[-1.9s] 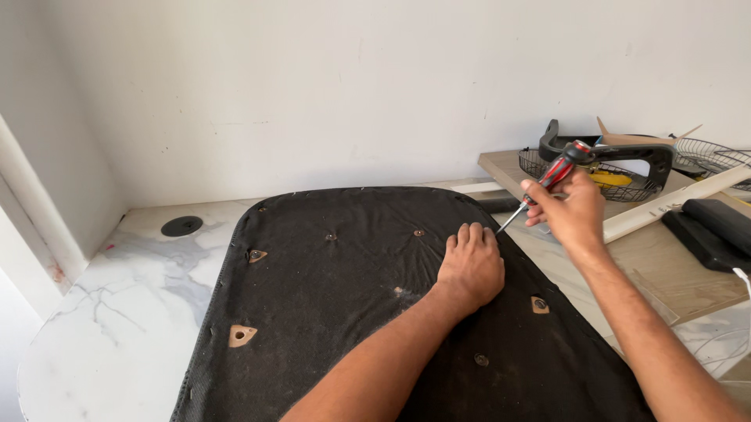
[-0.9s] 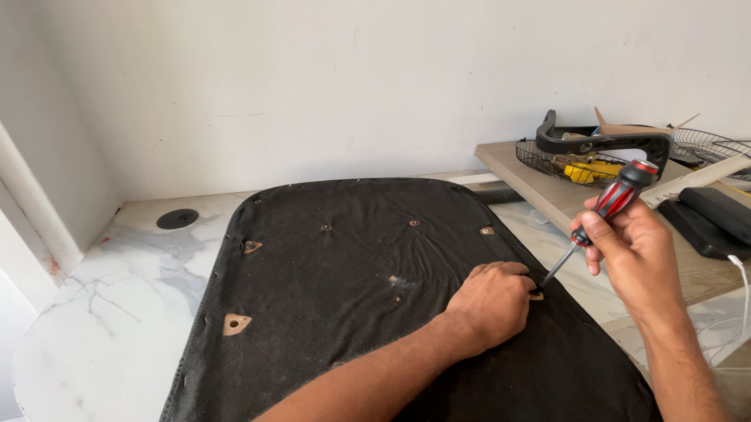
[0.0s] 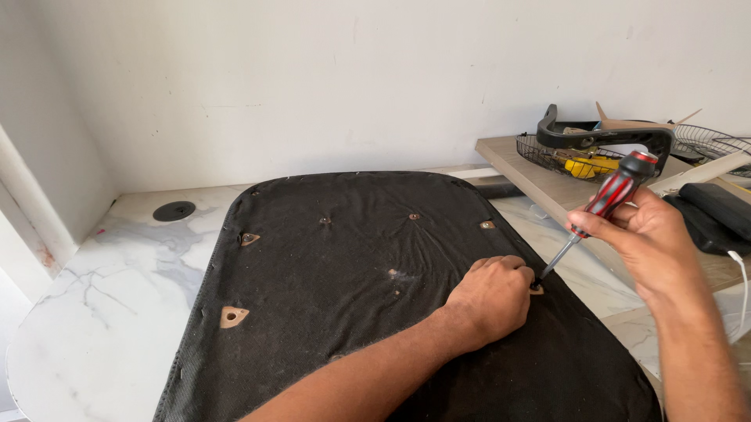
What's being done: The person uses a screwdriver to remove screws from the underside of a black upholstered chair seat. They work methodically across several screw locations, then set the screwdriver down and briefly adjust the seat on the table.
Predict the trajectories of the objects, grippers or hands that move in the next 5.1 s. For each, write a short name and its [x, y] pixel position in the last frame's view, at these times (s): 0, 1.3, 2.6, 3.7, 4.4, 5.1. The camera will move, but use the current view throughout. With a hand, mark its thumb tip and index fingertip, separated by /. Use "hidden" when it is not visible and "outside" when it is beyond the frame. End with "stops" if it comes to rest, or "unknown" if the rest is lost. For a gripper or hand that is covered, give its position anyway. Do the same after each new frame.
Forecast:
red and black screwdriver: [602, 206] [591, 207] [589, 207] [572, 232] [549, 243] [529, 232]
left hand: [524, 290]/[523, 287] [523, 296]/[527, 291] [522, 296]/[525, 287] [478, 345]/[477, 331] stops
right hand: [581, 216]/[594, 199] [561, 220]/[560, 210] [557, 225]/[564, 210] [549, 249]/[538, 253] [530, 269]/[506, 231] [530, 261]/[506, 231]

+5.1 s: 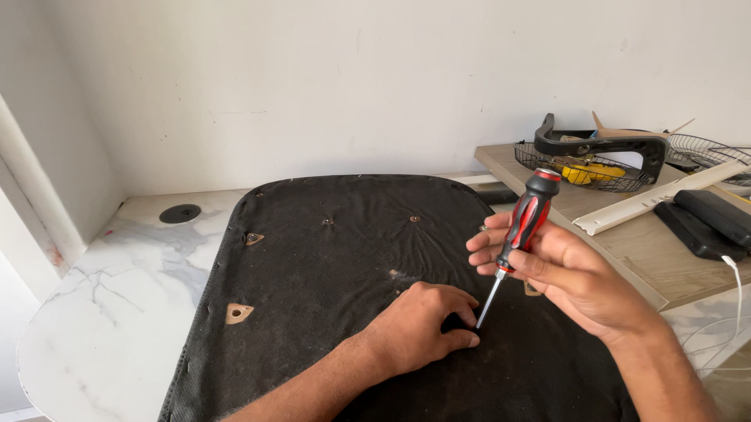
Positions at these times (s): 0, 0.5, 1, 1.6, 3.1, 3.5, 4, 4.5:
red and black screwdriver: [521, 232] [528, 231] [531, 231] [536, 230] [524, 227] [527, 229] [469, 236] [450, 229]
left hand: [476, 344]/[470, 331] [480, 344]/[474, 312] [477, 341]/[476, 314] [477, 342]/[476, 314] [477, 341]/[476, 313] [445, 272]/[446, 258] [374, 305]/[379, 268] [298, 273]/[312, 265]
right hand: [521, 260]/[500, 232] [510, 254]/[495, 235] [520, 258]/[504, 234] [517, 254]/[503, 235] [507, 250]/[497, 234] [508, 252]/[501, 247] [458, 257]/[437, 251] [434, 251]/[419, 246]

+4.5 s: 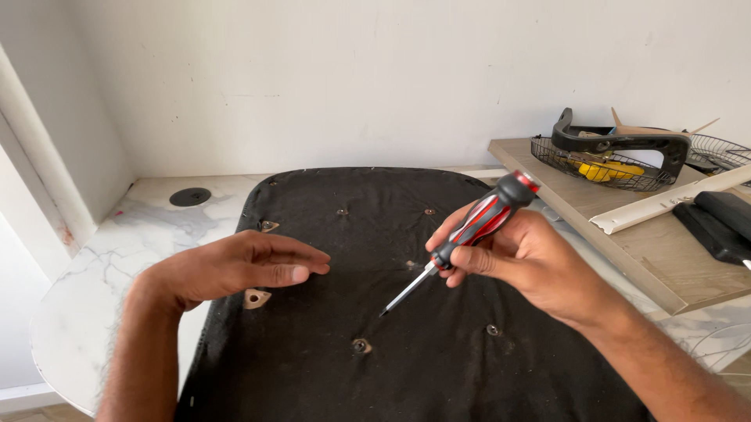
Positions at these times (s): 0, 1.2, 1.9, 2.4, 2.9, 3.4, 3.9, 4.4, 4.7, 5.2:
red and black screwdriver: [472, 231] [444, 234] [446, 237] [437, 240] [445, 242] [438, 239] [450, 241] [453, 237] stops
small dark screw: [360, 345] [386, 344] [387, 345] [386, 348] [386, 348] [386, 349] [387, 343] stops
left hand: [316, 271]/[327, 263] [378, 357]/[398, 304] [378, 359]/[398, 305] [376, 362]/[395, 307] [376, 364]/[397, 307] [376, 362]/[396, 308] [377, 358]/[396, 303] stops
right hand: [455, 253]/[439, 247] [431, 250]/[421, 254] [426, 259]/[422, 242] [442, 261]/[425, 233] [433, 261]/[424, 241] [447, 264]/[427, 232] [442, 256]/[429, 236] [452, 258]/[433, 231] [455, 258]/[434, 229] [448, 252]/[434, 236]

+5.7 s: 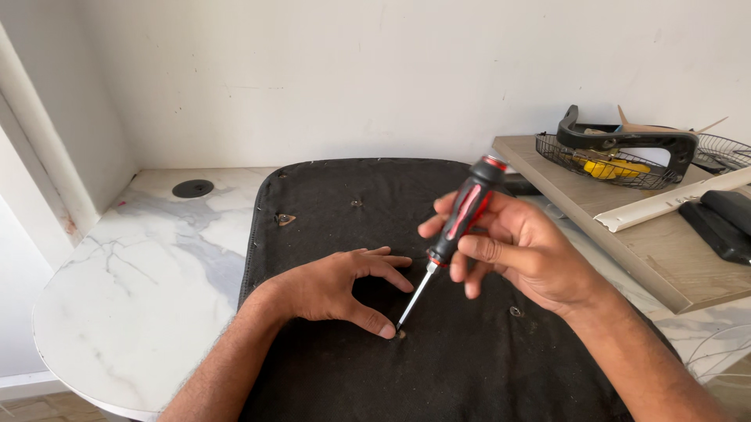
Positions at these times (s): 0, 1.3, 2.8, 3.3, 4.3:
right hand: [467, 244]/[446, 215] [463, 246]/[442, 224] [467, 251]/[447, 224] [460, 250]/[448, 235] [465, 241]/[454, 220]

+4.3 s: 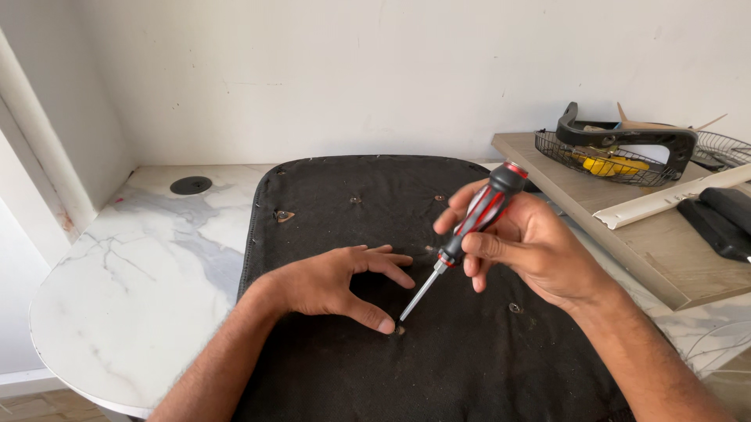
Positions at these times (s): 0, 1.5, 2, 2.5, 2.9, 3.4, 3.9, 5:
red and black screwdriver: [472, 226] [467, 223] [472, 228] [471, 231] [516, 188] [544, 201] [546, 207] [547, 219]
left hand: [386, 336]/[406, 287] [385, 303]/[392, 281] [353, 230]/[347, 238] [366, 264]/[364, 258] [370, 271]/[368, 262] [494, 344]/[483, 314] [503, 324]/[495, 317] [505, 326]/[490, 317]
right hand: [467, 239]/[456, 218] [473, 238]/[456, 215] [468, 242]/[456, 218] [466, 239]/[456, 228] [498, 189]/[509, 184] [529, 191]/[531, 197] [533, 195]/[532, 200] [547, 180]/[534, 200]

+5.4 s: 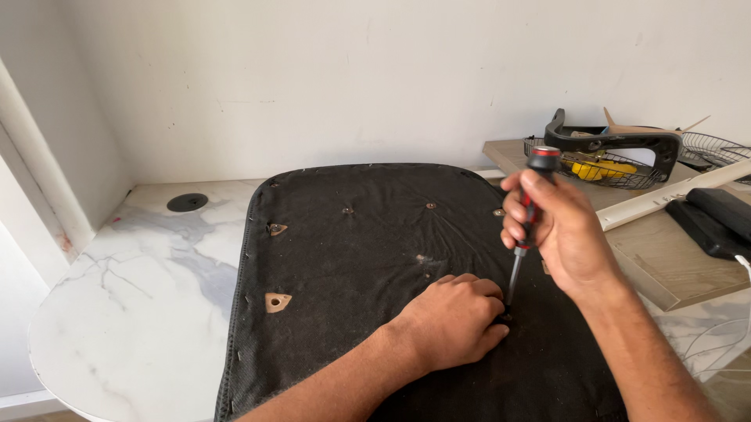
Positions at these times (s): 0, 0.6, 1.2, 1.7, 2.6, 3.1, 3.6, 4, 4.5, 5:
right hand: [530, 178]/[511, 194] [533, 196]/[516, 184] [531, 207]/[519, 183] [536, 216]/[522, 188] [534, 212]/[521, 186] [531, 206]/[525, 187] [523, 207]/[524, 187] [532, 216]/[529, 186] [530, 214]/[523, 187] [524, 212]/[521, 181]

